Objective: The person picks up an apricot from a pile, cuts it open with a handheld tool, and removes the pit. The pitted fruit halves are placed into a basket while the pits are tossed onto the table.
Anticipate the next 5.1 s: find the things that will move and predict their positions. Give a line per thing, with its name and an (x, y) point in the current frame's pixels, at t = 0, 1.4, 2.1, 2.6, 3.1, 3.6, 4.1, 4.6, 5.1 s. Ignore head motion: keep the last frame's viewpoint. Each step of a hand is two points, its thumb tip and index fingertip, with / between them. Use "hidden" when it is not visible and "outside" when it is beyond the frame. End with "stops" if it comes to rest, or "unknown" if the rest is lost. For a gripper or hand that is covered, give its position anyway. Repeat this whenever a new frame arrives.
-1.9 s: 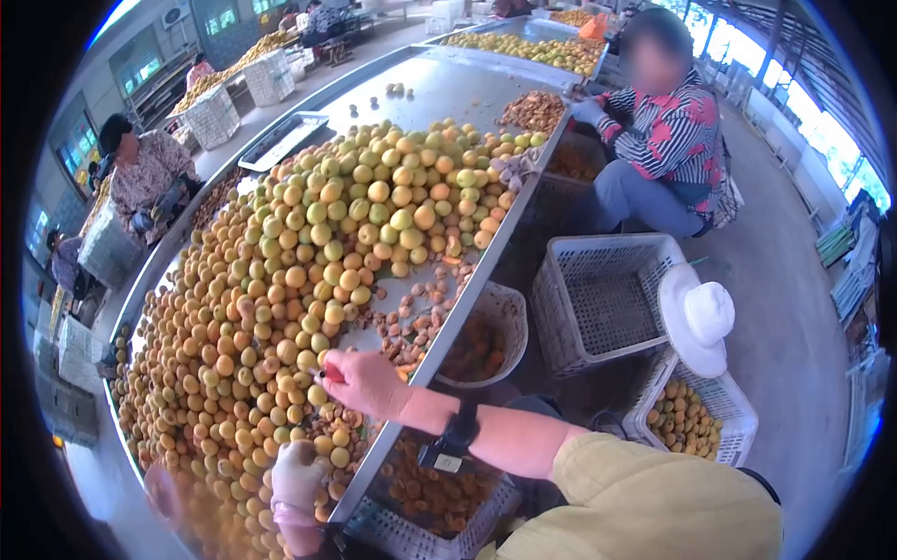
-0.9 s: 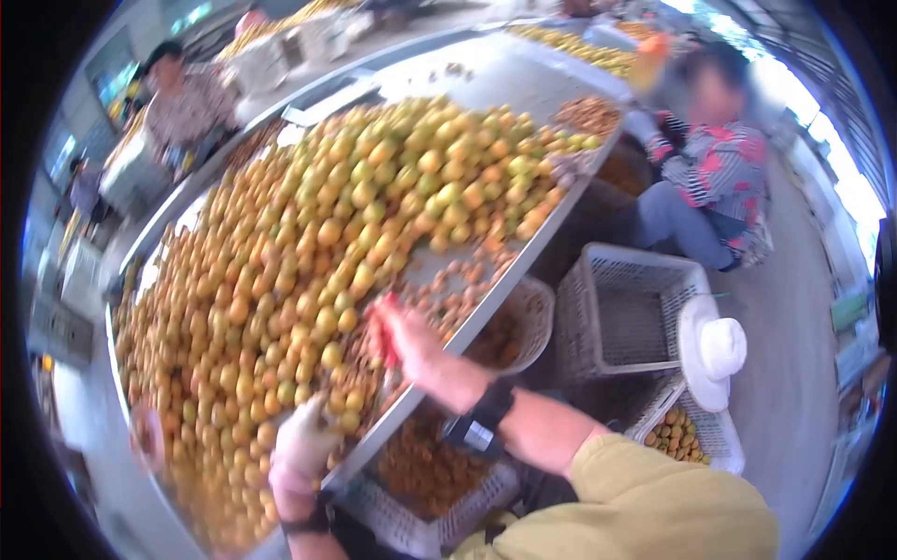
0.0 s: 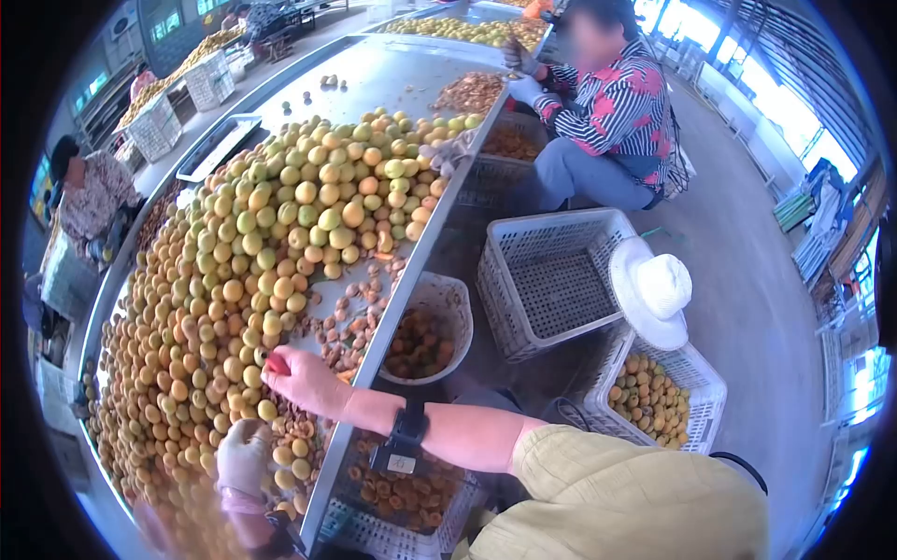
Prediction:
red-handled curved knife: (273, 363) (242, 433) (253, 433) (255, 434) (255, 439) (261, 436) (260, 436) (268, 432) (268, 433)
yellow apricot: hidden (200, 447) (208, 447) (214, 447) (223, 445) (230, 442) (227, 441) (234, 439) (235, 437)
left hand: (265, 432)/(262, 428) (192, 456)/(195, 435) (199, 456)/(208, 428) (211, 454)/(213, 427) (215, 446)/(223, 428) (219, 447)/(228, 421) (218, 446)/(229, 424) (232, 440)/(233, 422) (228, 441)/(237, 424)
right hand: (262, 374)/(271, 370) (242, 447)/(269, 447) (252, 452)/(274, 446) (255, 447)/(275, 439) (261, 455)/(271, 443) (270, 450)/(275, 436) stops

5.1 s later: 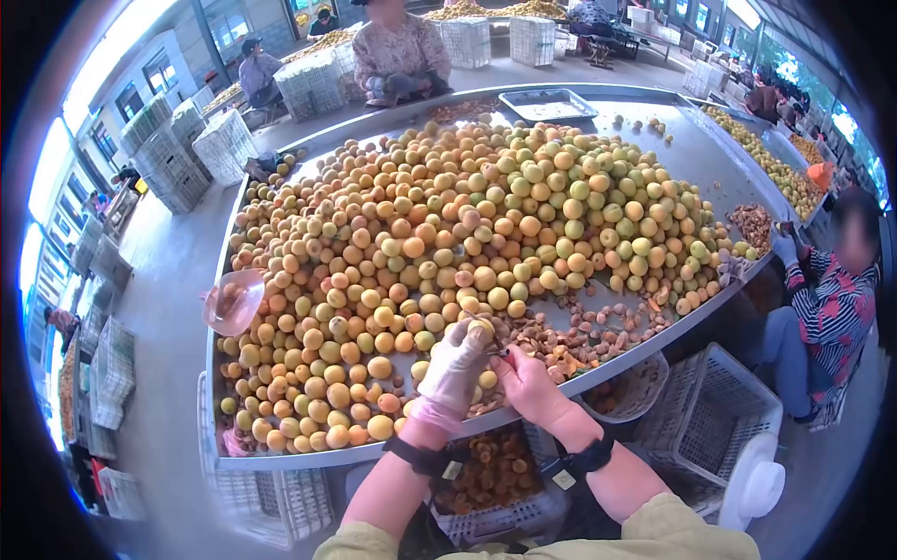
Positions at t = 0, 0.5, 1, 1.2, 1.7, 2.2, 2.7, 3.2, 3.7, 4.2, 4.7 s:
red-handled curved knife: (502, 351) (499, 350) (490, 355) (487, 357) (551, 351) (588, 336) (568, 328) (526, 334) (499, 344) (512, 342) (512, 330)
yellow apricot: (479, 330) (480, 333) (478, 333) (469, 337) (467, 333) (481, 342) (521, 349) (512, 356) (501, 348) (490, 340) (473, 342)
left hand: (479, 329)/(485, 323) (479, 330)/(484, 325) (468, 329)/(483, 327) (458, 331)/(482, 333) (454, 329)/(470, 320) (463, 344)/(489, 335) (508, 346)/(519, 342) (492, 342)/(516, 345) (477, 333)/(487, 341) (496, 341)/(492, 356) (508, 335)/(508, 350)
right hand: (494, 359)/(499, 363) (494, 360)/(501, 361) (484, 365)/(498, 360) (482, 366)/(493, 363) (539, 363)/(549, 370) (581, 345)/(582, 351) (555, 336)/(551, 347) (520, 342)/(527, 349) (495, 351)/(507, 359) (509, 340)/(484, 350) (513, 329)/(497, 350)

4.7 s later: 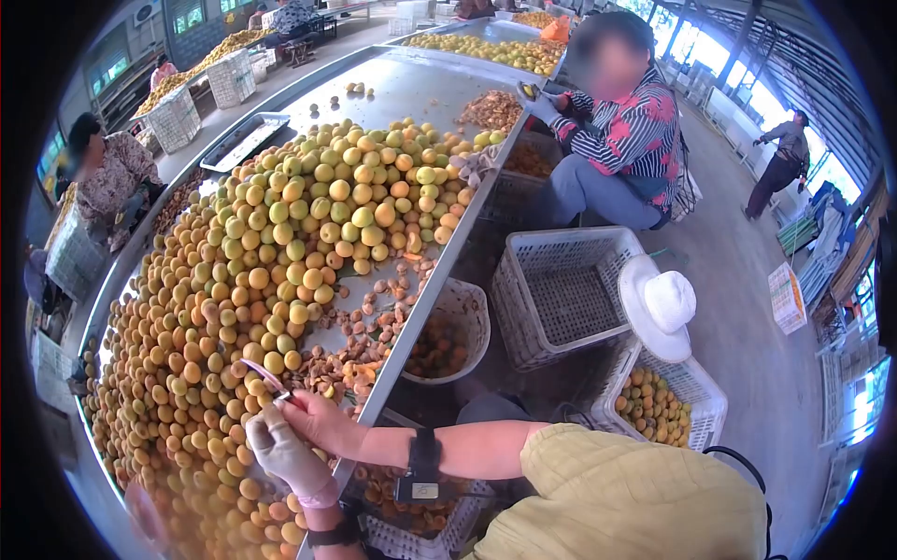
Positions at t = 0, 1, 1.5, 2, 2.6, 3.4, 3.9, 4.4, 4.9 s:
red-handled curved knife: (282, 395) (282, 385) (276, 422) (280, 416) (298, 352) (316, 329) (286, 379) (286, 391) (297, 358)
yellow apricot: (268, 426) (263, 439) (271, 438) (271, 428) (272, 416) (310, 403) (283, 410) (288, 412) (292, 413)
left hand: (270, 408)/(282, 419) (276, 423)/(263, 417) (245, 428)/(263, 408) (252, 420)/(283, 410) (254, 410)/(261, 393) (339, 406)/(323, 385) (297, 413)/(277, 388) (304, 422)/(291, 394) (301, 411)/(296, 386)
right hand: (278, 395)/(287, 418) (282, 396)/(286, 408) (280, 438)/(272, 419) (283, 432)/(277, 412) (284, 361)/(303, 387) (297, 335)/(295, 336) (279, 401)/(290, 398) (294, 423)/(295, 409) (303, 387)/(299, 387)

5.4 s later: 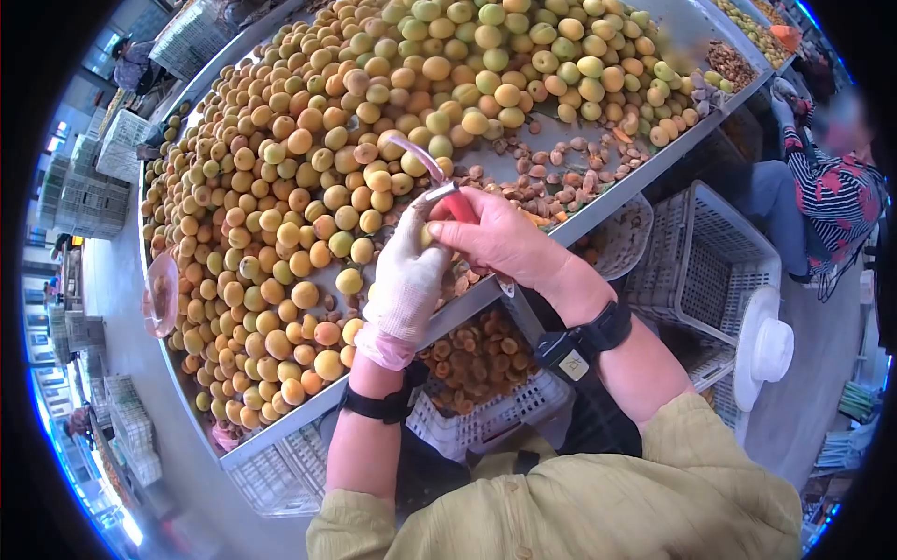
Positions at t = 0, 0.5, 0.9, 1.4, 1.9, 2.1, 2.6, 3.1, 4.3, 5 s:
red-handled curved knife: (443, 190) (445, 216) (453, 207) (514, 163) (490, 177) (489, 178) (505, 186) (523, 150) (464, 158) (486, 155)
yellow apricot: (428, 234) (429, 240) (430, 245) hidden hidden hidden hidden (435, 243) (437, 256) (432, 261)
left hand: (442, 243)/(441, 197) (451, 259)/(449, 219) (449, 253)/(446, 219) (436, 217)/(457, 216) (409, 265)/(434, 229) (418, 272)/(433, 231) (404, 264)/(422, 226) (410, 224)/(438, 223) (407, 225)/(430, 232) (428, 230)/(438, 233)
right hand: (432, 229)/(433, 219) (441, 249)/(435, 240) (456, 240)/(449, 232) (501, 179)/(499, 192) (488, 202)/(481, 188) (486, 197)/(482, 195) (497, 191)/(501, 205) (507, 152)/(496, 161) (435, 149)/(435, 193) (469, 147)/(467, 181)

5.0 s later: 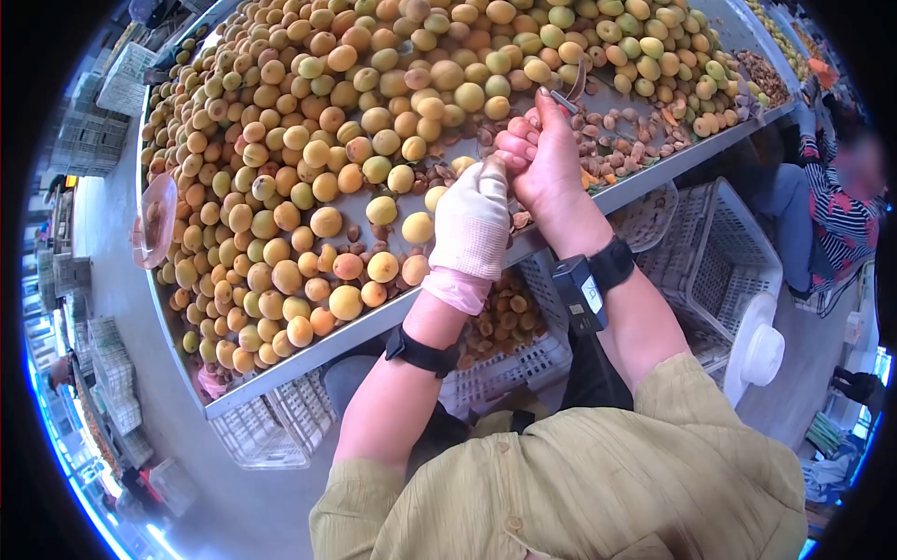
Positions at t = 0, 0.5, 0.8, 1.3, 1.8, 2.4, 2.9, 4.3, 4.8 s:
red-handled curved knife: (563, 101) (555, 102) (596, 86) (500, 145) (597, 105) (576, 126) (506, 149) (476, 179) (465, 183)
yellow apricot: (492, 197) (488, 200) (468, 180) (440, 182) hidden hidden hidden hidden hidden
yellow apricot: (418, 227) (418, 227) (418, 227) (418, 227) (418, 227) (443, 205) (461, 151) (399, 156) (399, 146)
left hand: (498, 162)/(501, 168) (477, 158)/(498, 182) (424, 129)/(488, 165) (417, 154)/(454, 153) (553, 252)/(545, 231) (444, 212)/(438, 181) (465, 155)/(462, 128) (414, 164)/(400, 128) (377, 151)/(415, 120)
right hand: (545, 89)/(540, 122) (511, 93)/(523, 140) (560, 74)/(552, 116) (472, 167)/(492, 148) (563, 118)/(572, 104) (552, 136)/(558, 130) (500, 162)/(493, 156) (462, 202)/(482, 201) (456, 205)/(464, 209)

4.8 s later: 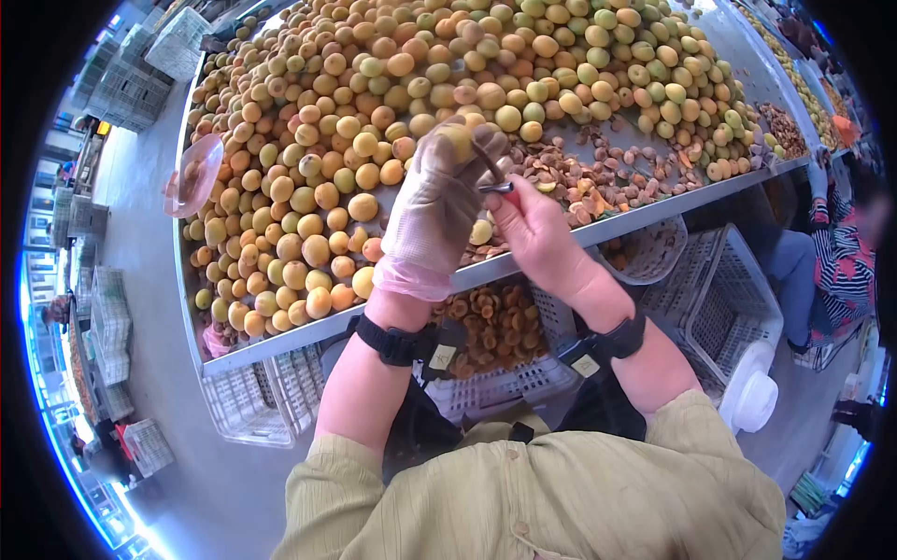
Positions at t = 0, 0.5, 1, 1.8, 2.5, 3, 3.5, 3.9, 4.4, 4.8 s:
red-handled curved knife: (499, 185) (509, 179) (498, 182) (526, 149) (517, 149) (540, 138) (514, 142) (509, 144) (510, 171) (548, 122)
yellow apricot: (453, 141) (473, 147) (483, 148) (504, 173) (505, 171) (506, 170) (470, 180) (489, 194) (491, 182) (496, 176)
left hand: (435, 141)/(466, 125) (486, 152)/(481, 129) (468, 145)/(476, 139) (475, 138)/(494, 145) (493, 149)/(480, 171) (443, 126)/(466, 128) (437, 135)/(476, 131) (465, 146)/(489, 149) (471, 145)/(495, 162) (479, 149)/(500, 159)
right hand: (489, 201)/(494, 207) (497, 196)/(506, 196) (486, 200)/(503, 202) (512, 161)/(521, 157) (505, 147)/(472, 164) (529, 132)/(511, 162) (484, 171)/(482, 147) (488, 168)/(495, 143) (499, 180)/(506, 156) (515, 147)/(521, 137)

